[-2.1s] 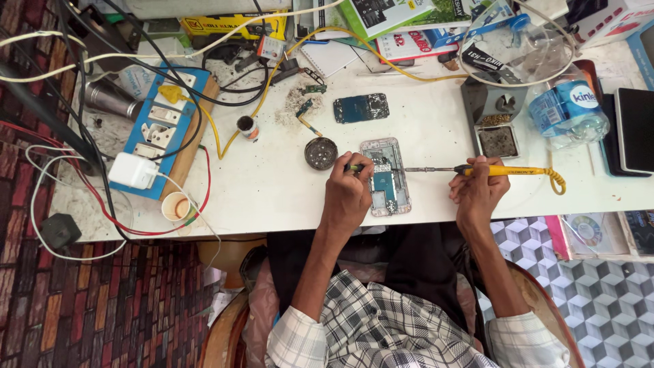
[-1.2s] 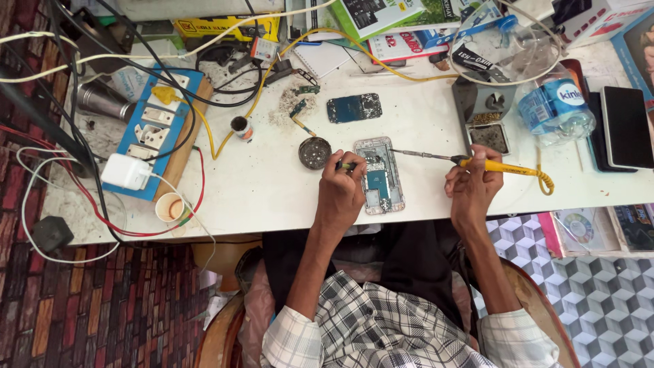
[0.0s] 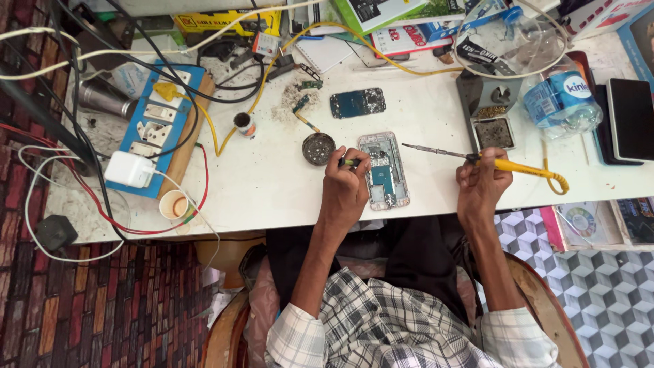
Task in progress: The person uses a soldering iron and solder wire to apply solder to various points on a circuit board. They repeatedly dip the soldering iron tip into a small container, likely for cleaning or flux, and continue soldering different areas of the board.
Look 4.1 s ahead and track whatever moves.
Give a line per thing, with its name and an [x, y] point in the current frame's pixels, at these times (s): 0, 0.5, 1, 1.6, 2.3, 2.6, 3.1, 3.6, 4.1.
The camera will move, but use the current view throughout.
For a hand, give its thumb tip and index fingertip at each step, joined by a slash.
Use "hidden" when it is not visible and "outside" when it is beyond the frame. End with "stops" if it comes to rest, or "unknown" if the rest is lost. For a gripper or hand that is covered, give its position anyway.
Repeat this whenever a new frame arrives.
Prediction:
yellow soldering iron: [494, 164] [489, 164] [485, 164] [480, 163] stops
left hand: [364, 162]/[345, 147] [362, 162]/[341, 147] [361, 161]/[340, 150] [360, 160]/[339, 149] [361, 163]/[357, 163] [361, 162]/[343, 154] [363, 161]/[351, 156] [360, 160]/[343, 148] [358, 162]/[343, 152]
right hand: [492, 149]/[485, 157] [480, 153]/[477, 157] [474, 153]/[474, 159] [471, 152]/[471, 161] [473, 149]/[471, 157] [471, 151]/[470, 158] [467, 153]/[471, 163] [469, 157]/[472, 167] [470, 158]/[474, 167]

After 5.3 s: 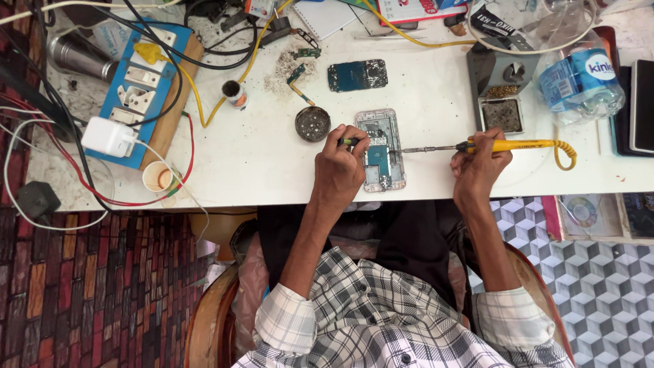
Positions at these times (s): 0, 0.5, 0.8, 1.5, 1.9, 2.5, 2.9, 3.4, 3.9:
small black and green screwdriver: [349, 142] [349, 140] [349, 142] [346, 140] [347, 137] [346, 122] [352, 125] stops
left hand: [361, 139]/[345, 130] [364, 140]/[355, 137] [365, 139]/[352, 134] [360, 137]/[338, 127] [362, 135]/[342, 125] [363, 123]/[348, 101] [367, 125]/[362, 124] [367, 128]/[348, 108] [362, 128]/[343, 105]

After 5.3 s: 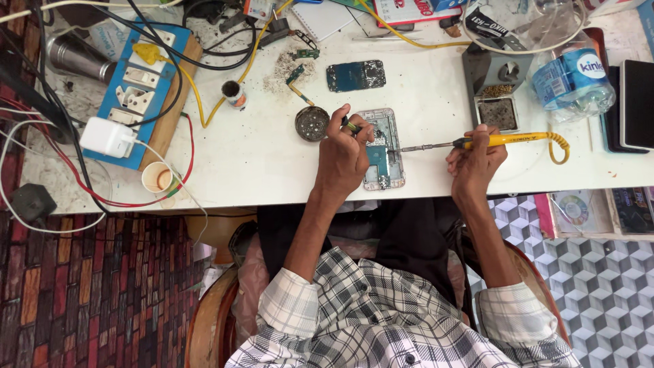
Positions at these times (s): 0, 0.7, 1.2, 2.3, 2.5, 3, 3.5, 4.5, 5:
left hand: [364, 128]/[346, 107] [366, 128]/[347, 108] [366, 132]/[347, 111] [362, 132]/[348, 113] [363, 133]/[348, 115] [363, 134]/[351, 123] [360, 141]/[365, 138] [368, 135]/[350, 120] [369, 136]/[351, 123]
right hand: [484, 125]/[472, 140] [483, 124]/[469, 138] [481, 126]/[468, 140] [479, 133]/[477, 146] [478, 134]/[476, 145] [505, 132]/[486, 137] [491, 125]/[482, 132] [485, 125]/[476, 134] [484, 125]/[476, 135]

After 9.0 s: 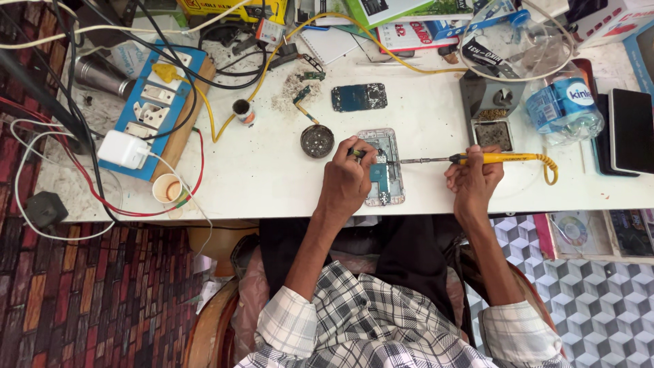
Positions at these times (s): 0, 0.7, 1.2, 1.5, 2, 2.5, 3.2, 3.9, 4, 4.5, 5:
small black and green screwdriver: [357, 153] [358, 155] [358, 157] [358, 157] [358, 156] [357, 154] [351, 140] [358, 147] stops
left hand: [369, 153]/[352, 140] [369, 154]/[354, 143] [370, 156]/[355, 142] [370, 155]/[356, 143] [371, 155]/[356, 141] [369, 158]/[358, 142] [368, 141]/[353, 122] [367, 150]/[355, 135] [365, 151]/[356, 138] [364, 155]/[366, 161] [367, 151]/[353, 136]

